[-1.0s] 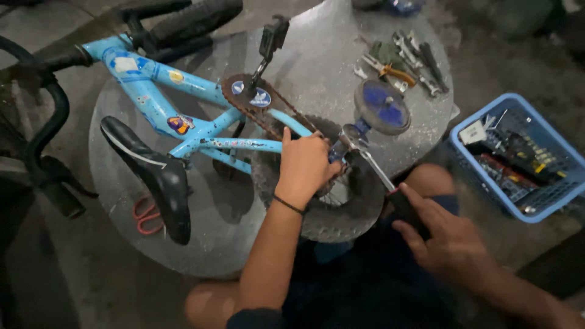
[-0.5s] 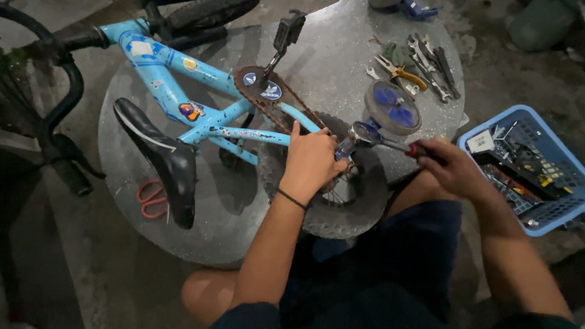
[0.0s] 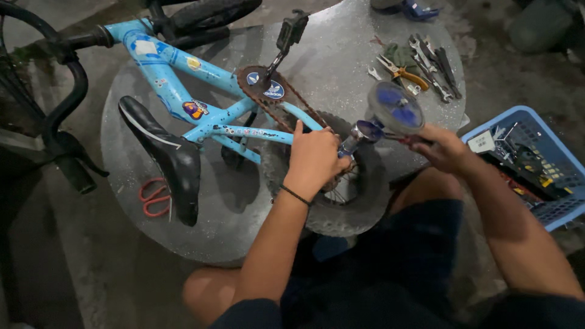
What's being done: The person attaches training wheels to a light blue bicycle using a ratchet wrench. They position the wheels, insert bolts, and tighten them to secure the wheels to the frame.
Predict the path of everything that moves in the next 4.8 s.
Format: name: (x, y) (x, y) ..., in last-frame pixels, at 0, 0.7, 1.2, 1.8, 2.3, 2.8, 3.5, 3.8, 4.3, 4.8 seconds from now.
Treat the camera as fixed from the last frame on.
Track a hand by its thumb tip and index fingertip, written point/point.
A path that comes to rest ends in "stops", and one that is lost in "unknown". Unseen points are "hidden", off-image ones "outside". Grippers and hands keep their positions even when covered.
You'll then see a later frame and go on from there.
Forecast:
ratchet wrench with red and black handle: (402, 138) (389, 182) (404, 139) (403, 140) (398, 181) (402, 156) (399, 141) (398, 178) (395, 161) (399, 143)
left hand: (346, 158)/(335, 150) (346, 158)/(336, 148) (344, 165)/(336, 151) (344, 166)/(336, 150) (344, 163)/(335, 154) (343, 168)/(334, 149) stops
right hand: (412, 147)/(406, 137) (396, 238)/(405, 194) (402, 143)/(400, 134) (412, 133)/(403, 135) (407, 207)/(410, 181) (412, 163)/(413, 156) (394, 144)/(395, 135) (404, 202)/(413, 194) (406, 169)/(407, 164) (388, 144)/(393, 134)

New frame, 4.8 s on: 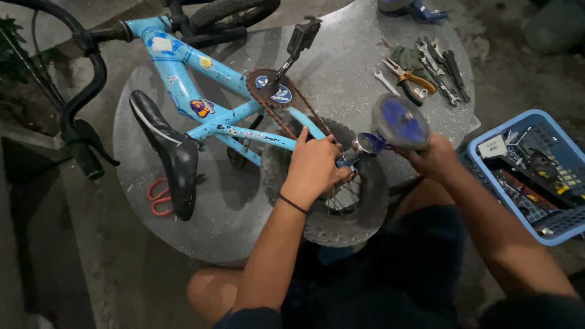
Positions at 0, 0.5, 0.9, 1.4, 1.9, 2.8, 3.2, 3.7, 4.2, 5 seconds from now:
ratchet wrench with red and black handle: (405, 150) (388, 190) (399, 169) (405, 155) (392, 189) (402, 158) (388, 191) (400, 156) (401, 161) (396, 172)
right hand: (394, 150)/(399, 141) (402, 231)/(406, 201) (409, 178)/(411, 176) (401, 156)/(401, 150) (400, 236)/(402, 212) (409, 166)/(416, 165) (393, 239)/(402, 210) (404, 162)/(400, 155) (404, 165)/(403, 160) (405, 180)/(405, 176)

